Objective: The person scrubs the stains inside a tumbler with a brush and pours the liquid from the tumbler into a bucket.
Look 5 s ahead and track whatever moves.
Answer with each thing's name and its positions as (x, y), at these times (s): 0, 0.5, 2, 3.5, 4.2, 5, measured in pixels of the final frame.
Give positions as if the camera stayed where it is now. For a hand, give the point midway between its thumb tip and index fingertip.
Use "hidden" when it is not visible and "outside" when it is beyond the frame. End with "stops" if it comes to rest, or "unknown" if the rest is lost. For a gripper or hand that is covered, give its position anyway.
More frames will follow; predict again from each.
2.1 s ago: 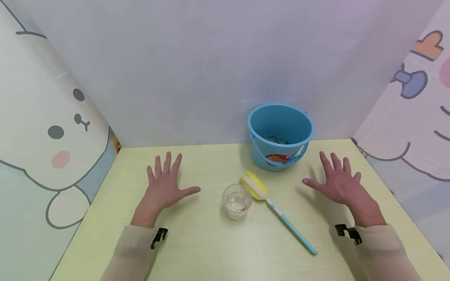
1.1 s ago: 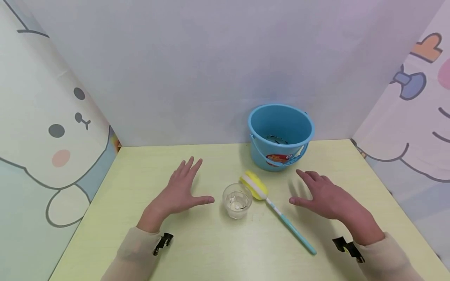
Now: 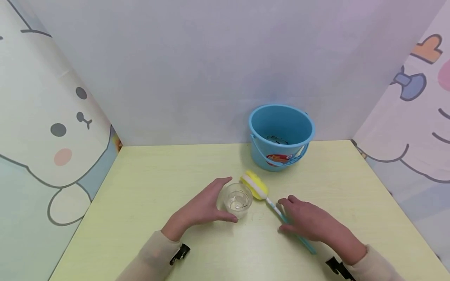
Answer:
yellow sponge brush with teal handle: (278, 212) (281, 207) (290, 171) (251, 169) (248, 170) (250, 165)
right hand: (281, 222) (289, 221) (310, 175) (257, 168) (255, 169) (257, 163)

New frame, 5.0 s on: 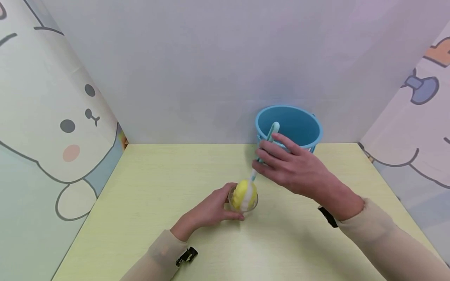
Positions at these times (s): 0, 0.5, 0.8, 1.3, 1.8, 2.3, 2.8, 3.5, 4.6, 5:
yellow sponge brush with teal handle: (257, 166) (252, 171) (254, 170) (257, 169) (262, 172) (255, 177) (258, 171) (259, 169) (267, 165) (266, 167)
right hand: (264, 164) (257, 171) (260, 169) (265, 167) (272, 168) (265, 174) (270, 167) (268, 167) (279, 161) (277, 164)

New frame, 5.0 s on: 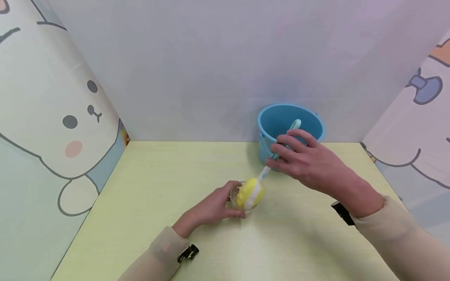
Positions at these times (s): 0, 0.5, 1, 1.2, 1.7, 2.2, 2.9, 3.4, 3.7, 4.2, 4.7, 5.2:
yellow sponge brush with teal handle: (269, 165) (263, 166) (266, 165) (267, 165) (279, 166) (280, 168) (270, 170) (267, 168) (269, 169) (279, 171) (284, 172) (290, 171)
right hand: (280, 162) (274, 163) (278, 164) (281, 162) (293, 164) (294, 170) (281, 170) (278, 167) (281, 168) (292, 172) (300, 171) (307, 172)

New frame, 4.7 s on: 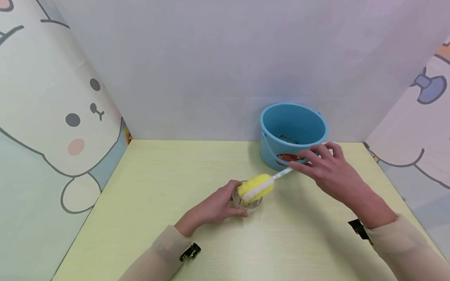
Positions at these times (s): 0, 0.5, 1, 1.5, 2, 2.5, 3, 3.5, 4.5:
yellow sponge brush with teal handle: (287, 171) (292, 170) (297, 170) (301, 170) (305, 169) (309, 171) (309, 173) (308, 171) (290, 184)
right hand: (303, 170) (310, 171) (316, 170) (321, 171) (326, 170) (331, 171) (330, 175) (325, 177) (306, 193)

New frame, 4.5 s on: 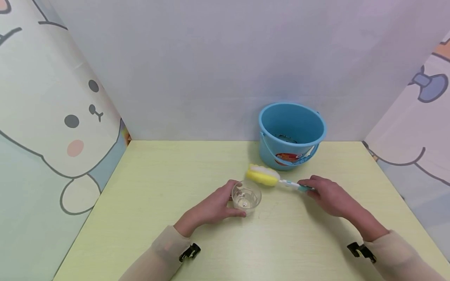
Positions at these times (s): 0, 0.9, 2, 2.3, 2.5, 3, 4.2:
yellow sponge brush with teal handle: (290, 183) (289, 191) stops
right hand: (305, 193) (301, 198) (319, 169) (327, 152) (332, 139) (333, 120) (325, 121)

